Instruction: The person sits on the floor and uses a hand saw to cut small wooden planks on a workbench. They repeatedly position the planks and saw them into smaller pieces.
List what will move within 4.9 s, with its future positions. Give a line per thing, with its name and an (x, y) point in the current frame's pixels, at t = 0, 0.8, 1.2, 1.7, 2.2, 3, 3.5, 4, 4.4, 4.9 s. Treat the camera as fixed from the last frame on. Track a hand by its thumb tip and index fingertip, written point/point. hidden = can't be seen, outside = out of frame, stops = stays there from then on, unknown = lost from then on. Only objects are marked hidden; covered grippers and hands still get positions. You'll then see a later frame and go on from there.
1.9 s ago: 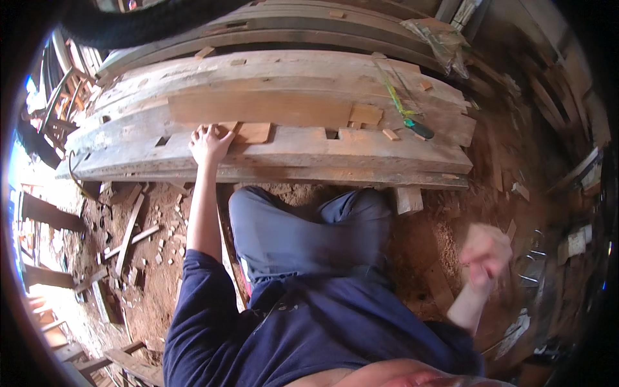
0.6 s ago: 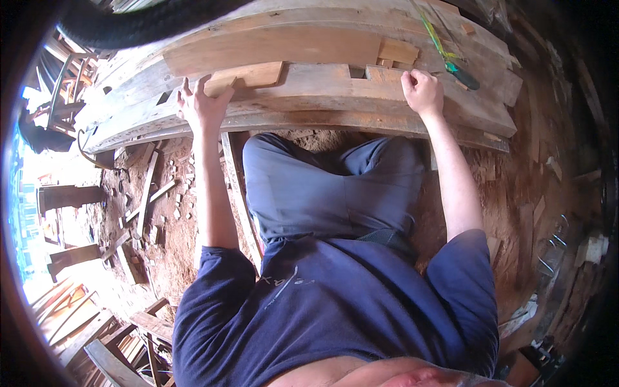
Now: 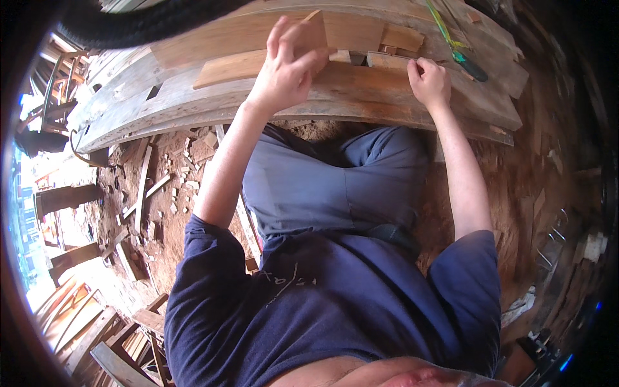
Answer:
small rectangular wooden plank: (308, 37) (334, 47) (340, 51) (315, 36) (315, 35) (315, 35) (314, 33) (314, 34) stops
tiny wooden block: (429, 65) (429, 65) (429, 65) (429, 65) (429, 65) (398, 69) (357, 57) (359, 55) (359, 63) hidden
left hand: (310, 67)/(323, 53) (329, 40)/(313, 43) (335, 49)/(332, 46) (310, 30)/(307, 30) (305, 27)/(304, 27) (304, 26)/(305, 27) (303, 27)/(303, 28) (302, 27)/(301, 29) (305, 30)/(275, 14) (309, 28)/(289, 24)
right hand: (411, 61)/(416, 70) (412, 60)/(418, 69) (412, 60)/(419, 70) (407, 63)/(415, 66) (368, 54)/(399, 57) (383, 74)/(394, 66) (352, 66)/(359, 55) (355, 58)/(361, 47) (398, 51)/(420, 36) (386, 61)/(404, 60)

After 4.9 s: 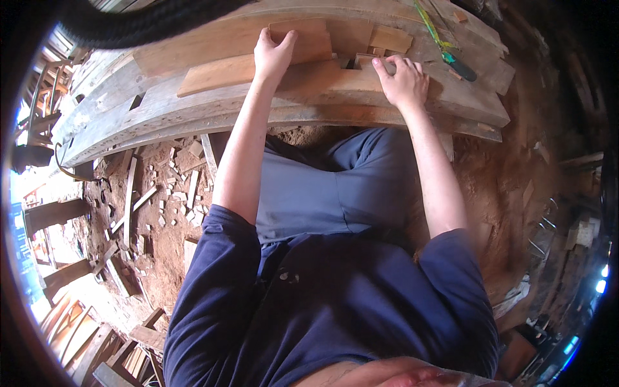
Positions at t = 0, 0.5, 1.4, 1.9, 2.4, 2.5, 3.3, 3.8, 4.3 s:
small rectangular wooden plank: (301, 42) (344, 47) (361, 56) (374, 51) (391, 48) stops
long thin wooden board: (242, 41) (242, 41) (242, 41) (253, 35) (249, 69) (252, 67) (267, 65) stops
left hand: (296, 31)/(275, 28) (330, 34)/(318, 28) (352, 43)/(350, 37) (317, 40)/(316, 12) (320, 67)/(308, 53) (333, 77)/(313, 58) (369, 89)/(357, 60) (224, 90)/(175, 95) (222, 73)/(170, 79)
right hand: (374, 63)/(391, 61) (376, 65)/(390, 61) (367, 64)/(392, 62) (382, 59)/(396, 68) (413, 64)/(410, 69) (412, 62)/(411, 66) stops

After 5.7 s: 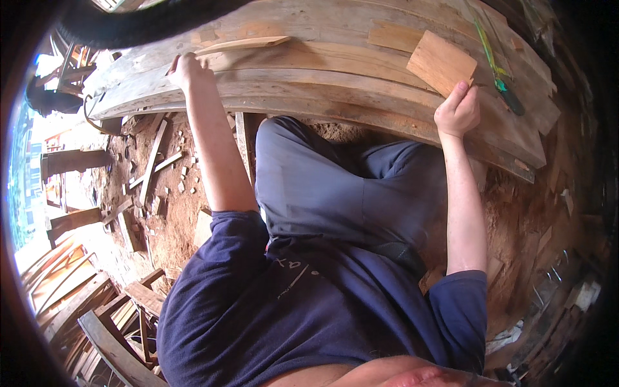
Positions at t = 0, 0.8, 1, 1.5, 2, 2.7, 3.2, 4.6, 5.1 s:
small rectangular wooden plank: (442, 64) (438, 66) (433, 61) (426, 60) (418, 60) stops
green and yellow hacksaw: (489, 52) (489, 52) (489, 52) (489, 52) (489, 52) (484, 54) (504, 107) (484, 117) (485, 117)
medium light wooden plank: (237, 45) (226, 59) stops
left hand: (192, 51)/(179, 51) (296, 49)/(292, 34) (401, 60)/(392, 19) (418, 65)/(424, 32) (424, 64)/(423, 34) (429, 62)/(428, 36) (427, 60)/(425, 32) stops
right hand: (460, 81)/(459, 91) (457, 82)/(457, 92) (450, 78)/(451, 87) (440, 75)/(445, 80) (473, 65)/(501, 73) (469, 97)/(478, 100) (473, 159)/(482, 155) (449, 164)/(457, 168) (460, 165)/(473, 168)

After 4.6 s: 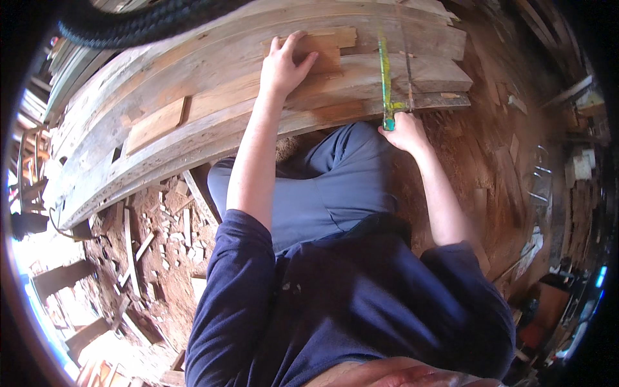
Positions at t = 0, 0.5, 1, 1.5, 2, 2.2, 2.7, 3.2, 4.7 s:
green and yellow hacksaw: (391, 74) (389, 74) (390, 75) (389, 76) (395, 78) (413, 72) (340, 45) (330, 50) (341, 50)
left hand: (317, 55)/(303, 32) (316, 53)/(304, 33) (317, 53)/(303, 33) (317, 52)/(301, 33) (317, 52)/(305, 30) (314, 47)/(303, 32) (310, 47)/(303, 36) (309, 45)/(301, 32) (318, 24)/(306, 38)
right hand: (382, 130)/(392, 129) (392, 125)/(405, 122) (408, 144)/(425, 121) (406, 151)/(422, 118) (395, 128)/(408, 135) (406, 134)/(418, 146) (352, 76)/(369, 87) (352, 69)/(370, 79) (337, 82)/(357, 91)

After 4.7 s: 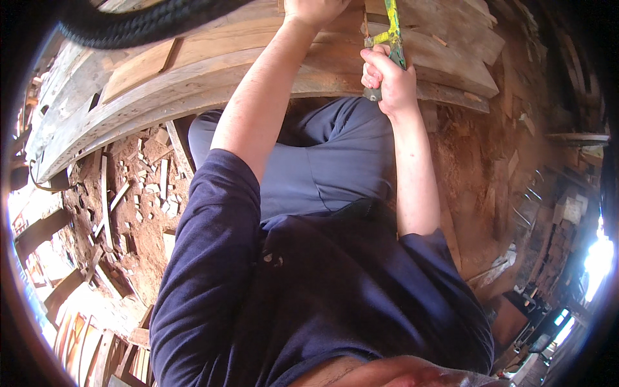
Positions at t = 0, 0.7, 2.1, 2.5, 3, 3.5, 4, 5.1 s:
green and yellow hacksaw: (389, 15) (397, 47) outside (379, 34) (387, 37) (380, 55) (389, 45) (387, 12)
left hand: outside outside outside outside outside outside outside/(320, 1) outside
right hand: (361, 50)/(382, 66) (382, 111)/(400, 128) (356, 49)/(370, 56) (362, 126)/(375, 137) (372, 125)/(385, 141) (363, 136)/(375, 149) (376, 128)/(387, 140) (359, 66)/(371, 74)

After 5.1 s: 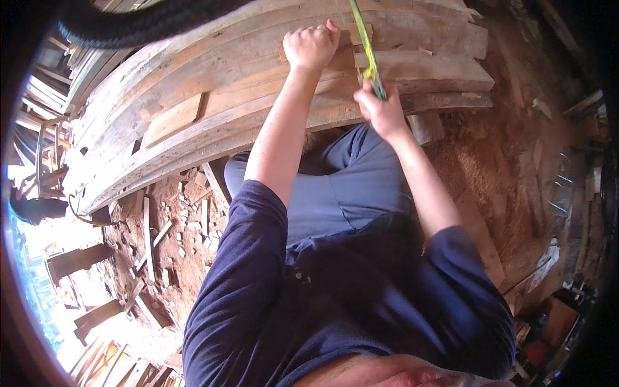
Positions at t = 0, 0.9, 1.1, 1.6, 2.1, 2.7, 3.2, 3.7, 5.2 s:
small rectangular wooden plank: (331, 56) (330, 59) (323, 57) (328, 57) (303, 78) (303, 83) (264, 84) (278, 88) (257, 106)
green and yellow hacksaw: (364, 41) (365, 40) (348, 68) (398, 70) (379, 29) (379, 31) (379, 32) (383, 32) (391, 43)
left hand: (329, 23)/(320, 42) (327, 25)/(320, 42) (313, 22)/(307, 44) (326, 27)/(315, 45) (312, 94)/(301, 78) (301, 100)/(298, 87) (240, 62)/(245, 66) (300, 108)/(272, 73) (177, 117)/(185, 57)
right hand: (355, 94)/(365, 98) (354, 98)/(364, 109) (351, 129)/(360, 137) (391, 147)/(402, 158) (382, 56)/(397, 64) (377, 58)/(396, 63) (380, 58)/(396, 63) (382, 58)/(398, 61) (385, 58)/(398, 58)

